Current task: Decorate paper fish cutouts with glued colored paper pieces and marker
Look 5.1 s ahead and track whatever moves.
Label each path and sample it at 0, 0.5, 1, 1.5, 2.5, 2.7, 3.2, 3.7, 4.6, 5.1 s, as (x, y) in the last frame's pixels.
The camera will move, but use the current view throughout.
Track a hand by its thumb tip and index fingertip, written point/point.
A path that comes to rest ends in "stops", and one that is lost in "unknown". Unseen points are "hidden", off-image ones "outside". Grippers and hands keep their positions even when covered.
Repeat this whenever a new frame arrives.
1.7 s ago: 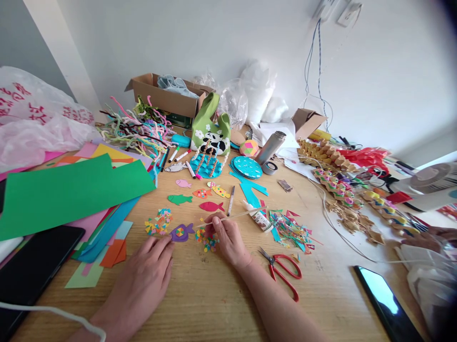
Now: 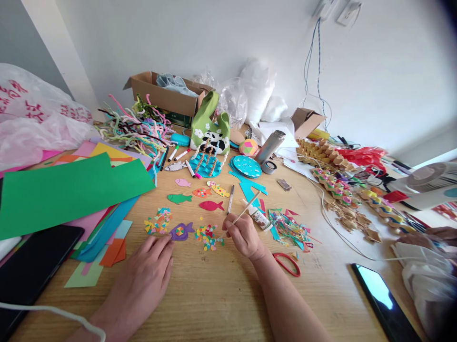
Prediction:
thin wooden stick: (242, 213) (245, 214) (246, 216) (242, 218) (247, 216) (247, 215) (245, 214) (220, 205) (165, 194) (164, 196)
right hand: (226, 222)/(226, 236) (228, 226)/(226, 234) (229, 228)/(226, 235) (227, 229)/(225, 236) (228, 222)/(225, 232) (227, 221)/(223, 232) (223, 217)/(218, 233) (198, 210)/(196, 224) (151, 205)/(155, 216) (152, 206)/(155, 217)

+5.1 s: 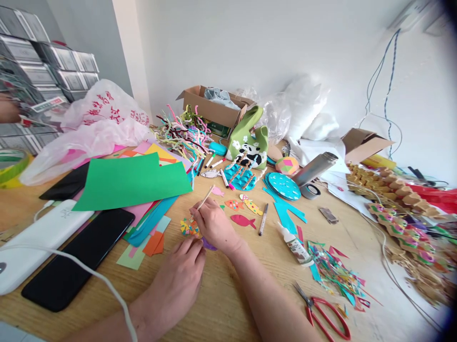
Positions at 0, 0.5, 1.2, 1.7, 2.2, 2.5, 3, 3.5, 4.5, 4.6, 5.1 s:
thin wooden stick: (203, 201) (209, 201) (228, 194) (239, 223) (236, 228) (235, 218) (206, 199) (205, 202) (233, 224) stops
right hand: (191, 209)/(192, 220) (196, 206)/(194, 218) (210, 199)/(208, 215) (224, 228)/(223, 244) (220, 233)/(221, 249) (217, 222)/(216, 237) (193, 206)/(194, 219) (192, 207)/(192, 220) (218, 230)/(218, 247) stops

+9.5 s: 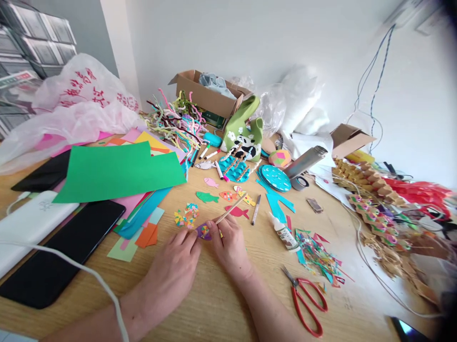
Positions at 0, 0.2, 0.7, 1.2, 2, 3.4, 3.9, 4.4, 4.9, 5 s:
thin wooden stick: (226, 213) (226, 213) (225, 212) (228, 211) (232, 211) (222, 207) (205, 194) (208, 194) (224, 186) (225, 186)
left hand: (192, 253)/(200, 242) (193, 252)/(202, 241) (192, 252)/(202, 243) (192, 253)/(201, 246) (193, 253)/(202, 243) (198, 258)/(206, 247) (199, 257)/(204, 245) (199, 258)/(205, 238) stops
right hand: (210, 221)/(210, 236) (210, 220)/(212, 237) (210, 220)/(211, 236) (214, 216)/(215, 234) (217, 216)/(217, 235) (207, 209)/(204, 220) (190, 200)/(189, 209) (197, 196)/(196, 206) (210, 190)/(208, 198) (209, 190)/(207, 198)

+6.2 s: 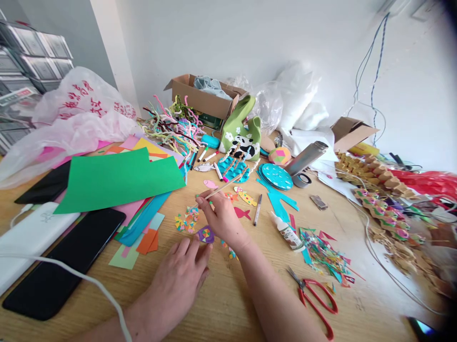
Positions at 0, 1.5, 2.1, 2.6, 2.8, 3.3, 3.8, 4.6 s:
right hand: (197, 198)/(196, 207) (201, 210)/(201, 215) (200, 208)/(200, 215) (204, 203)/(205, 213) (204, 204)/(206, 214) (205, 202)/(206, 212) (207, 201)/(205, 210) (203, 200)/(202, 208)

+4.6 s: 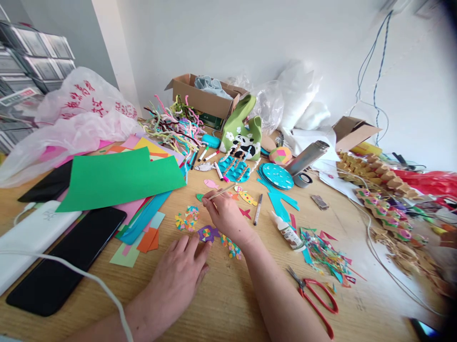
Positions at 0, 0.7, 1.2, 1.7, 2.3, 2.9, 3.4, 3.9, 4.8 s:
right hand: (204, 199)/(202, 208) (207, 197)/(205, 204) (206, 197)/(206, 205) (206, 197)/(205, 207) (207, 197)/(206, 206) (203, 198)/(200, 205) (204, 195)/(201, 204) (202, 197)/(200, 206) (214, 190)/(210, 201)

